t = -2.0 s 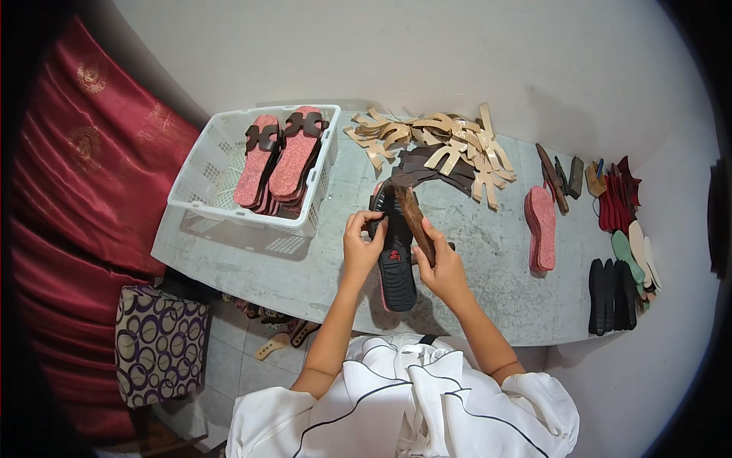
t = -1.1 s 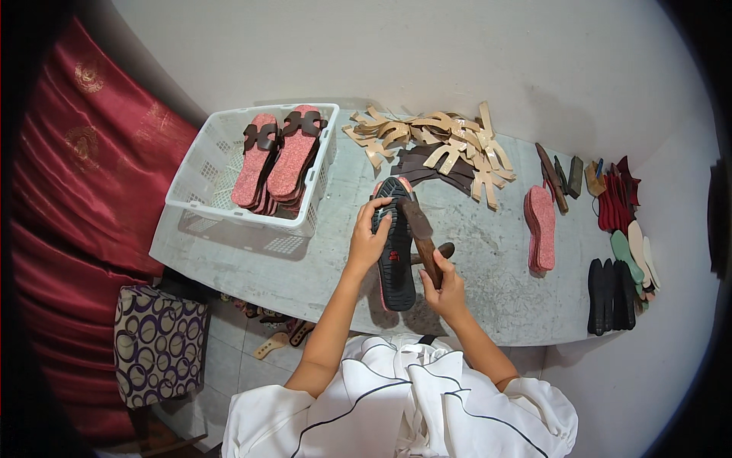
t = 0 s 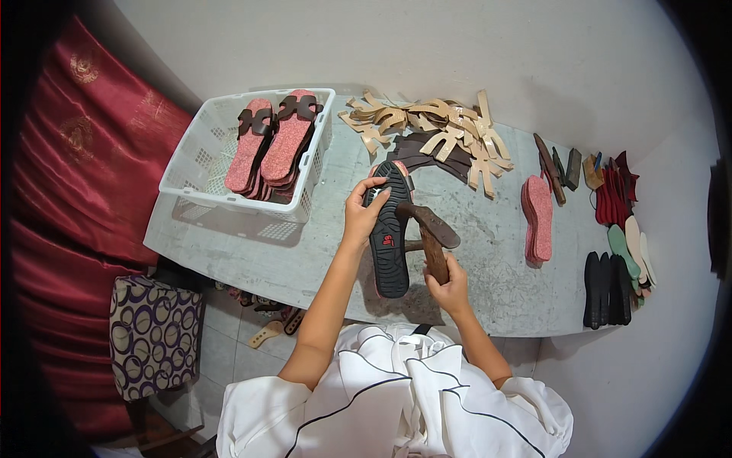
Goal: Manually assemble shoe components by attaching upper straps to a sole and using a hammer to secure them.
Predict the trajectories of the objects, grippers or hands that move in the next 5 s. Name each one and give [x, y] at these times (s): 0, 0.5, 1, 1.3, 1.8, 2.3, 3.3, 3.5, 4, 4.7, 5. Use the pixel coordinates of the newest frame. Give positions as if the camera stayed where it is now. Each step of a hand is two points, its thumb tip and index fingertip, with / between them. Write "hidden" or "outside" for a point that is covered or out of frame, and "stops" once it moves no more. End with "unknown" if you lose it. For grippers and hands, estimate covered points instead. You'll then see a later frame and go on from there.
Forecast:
wooden-handled hammer: [433, 248] [427, 260] [444, 268] [432, 253] [429, 274] [432, 299] [409, 284] [411, 267] [407, 228] [416, 193] [419, 195]
pink sandal with black sole and brown strap: [389, 230] [390, 223] [390, 206] [389, 207] [388, 206] [388, 207] [389, 207] stops
left hand: [389, 194]/[386, 183] [388, 187]/[384, 170] [388, 167]/[384, 152] [386, 168]/[383, 152] [385, 167]/[380, 151] [387, 167]/[382, 152] [385, 166]/[383, 151] [386, 168]/[384, 152] [355, 163]/[381, 148] [374, 158]/[382, 148] [378, 159]/[383, 148]
right hand: [427, 274]/[434, 258] [421, 281]/[428, 268] [427, 280]/[434, 261] [425, 281]/[429, 258] [423, 294]/[430, 284] [434, 317]/[438, 303] [413, 303]/[419, 285] [411, 289]/[418, 273] [412, 260]/[418, 242] [414, 229]/[419, 213] [419, 230]/[423, 215]

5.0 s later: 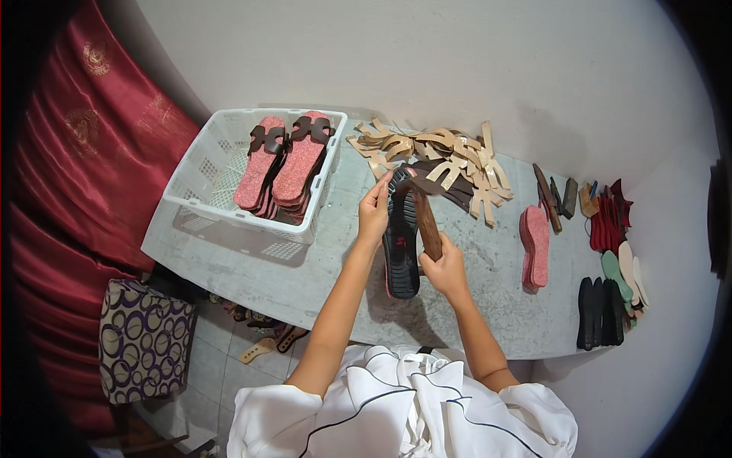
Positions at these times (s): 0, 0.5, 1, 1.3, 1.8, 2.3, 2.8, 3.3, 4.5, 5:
wooden-handled hammer: [427, 223] [424, 274] [434, 325] [445, 318] [474, 297] [466, 297] [467, 303] stops
pink sandal with black sole and brown strap: [400, 234] [399, 234] [398, 234] [397, 232] [393, 232] [394, 233] [392, 235] [322, 235] [214, 219] [211, 154]
right hand: [424, 256]/[428, 242] [422, 301]/[426, 284] [432, 339]/[436, 322] [440, 335]/[448, 321] [470, 316]/[486, 304] [455, 321]/[472, 302] [392, 303]/[412, 270] [331, 304]/[350, 271] [233, 279]/[233, 247] [222, 217]/[229, 198]

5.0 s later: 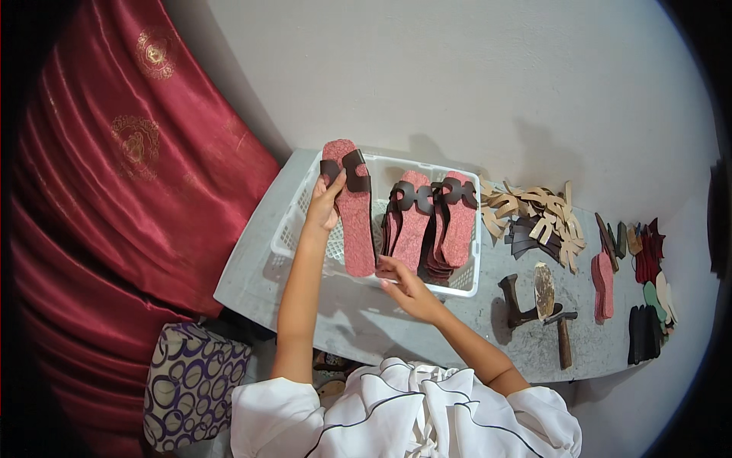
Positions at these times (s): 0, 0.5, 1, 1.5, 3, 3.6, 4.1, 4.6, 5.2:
pink sandal with black sole and brown strap: [353, 210] [365, 219] [363, 239] [364, 243] [387, 223] [387, 223] [387, 223] [387, 223] hidden
pink insole with tan underside: [605, 284] [605, 284] [605, 284] [605, 284] [605, 284] [605, 284] [604, 284] [600, 281] [543, 251]
left hand: [343, 174]/[343, 165] [368, 194]/[364, 189] [369, 219]/[364, 215] [371, 219]/[362, 216] [463, 255]/[471, 230] [574, 312]/[589, 292] unknown
right hand: [385, 284]/[384, 262] [406, 274]/[407, 258] [405, 278]/[409, 256] [400, 280]/[406, 257] [467, 308]/[471, 290] [574, 310]/[592, 301] [592, 309]/[604, 302] [590, 309]/[602, 303] [554, 292]/[565, 278]

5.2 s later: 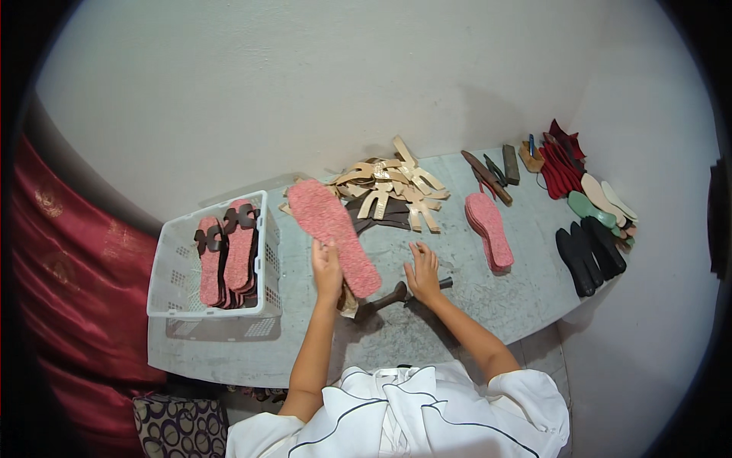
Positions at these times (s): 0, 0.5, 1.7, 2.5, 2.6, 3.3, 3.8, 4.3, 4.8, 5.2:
pink insole with tan underside: [335, 237] [329, 244] [325, 241] [352, 272] [354, 277] [358, 291] [354, 294] [354, 296] [349, 306] [348, 314]
dark brown H-shaped strap: hidden hidden [374, 206] [346, 226] [345, 237] [349, 262] [347, 266] [347, 269] [338, 277] [336, 284]
left hand: [336, 243]/[331, 228] [326, 249]/[305, 236] [319, 242]/[306, 228] [347, 271]/[341, 250] [350, 274]/[343, 252] [346, 287]/[348, 267] [350, 290]/[346, 268] [347, 292]/[340, 270] [339, 298]/[339, 283] [335, 304]/[338, 295]
right hand: [405, 267]/[413, 246] [397, 222]/[393, 204] [405, 186]/[404, 192] [393, 234]/[377, 223] [392, 255]/[374, 243] [398, 284]/[379, 271] [393, 290]/[378, 275] [392, 293]/[379, 280] [378, 294]/[366, 280] [345, 316]/[339, 290]

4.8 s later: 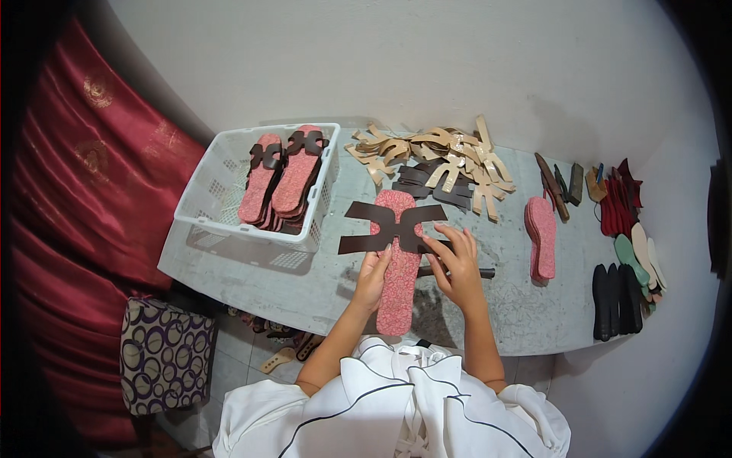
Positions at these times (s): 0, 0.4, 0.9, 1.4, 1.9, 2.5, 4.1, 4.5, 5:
dark brown H-shaped strap: [396, 229] [389, 236] [379, 239] [394, 231] [395, 232] [393, 234] [390, 232] stops
left hand: [388, 251]/[392, 236] [380, 256]/[386, 248] [361, 292]/[383, 233] [405, 263]/[389, 233] [404, 260]/[391, 233] [400, 263]/[394, 235] [405, 267]/[391, 235] stops
right hand: [431, 259]/[426, 240] [389, 271]/[390, 243] [385, 275]/[395, 230] [399, 250]/[395, 242] [408, 251]/[402, 242] [407, 269]/[404, 255] [431, 215]/[428, 213] [436, 223]/[437, 230] [418, 225]/[425, 229]

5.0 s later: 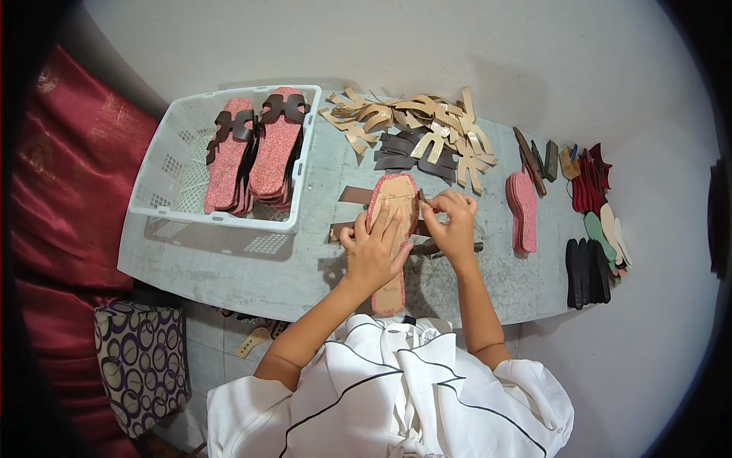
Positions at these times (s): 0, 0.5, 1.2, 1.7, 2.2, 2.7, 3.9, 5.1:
left hand: [407, 248]/[397, 216] [399, 244]/[393, 210] [397, 246]/[382, 204] [391, 230]/[381, 209] [386, 227]/[347, 199] [386, 228]/[367, 192] [391, 224]/[397, 190] [391, 238]/[405, 201]
right hand: [425, 206]/[432, 210] [410, 211]/[417, 211] [406, 225]/[409, 205] [406, 229]/[407, 207] [403, 230]/[406, 208] [403, 229]/[407, 206] [403, 229]/[405, 206] [447, 229]/[445, 242]

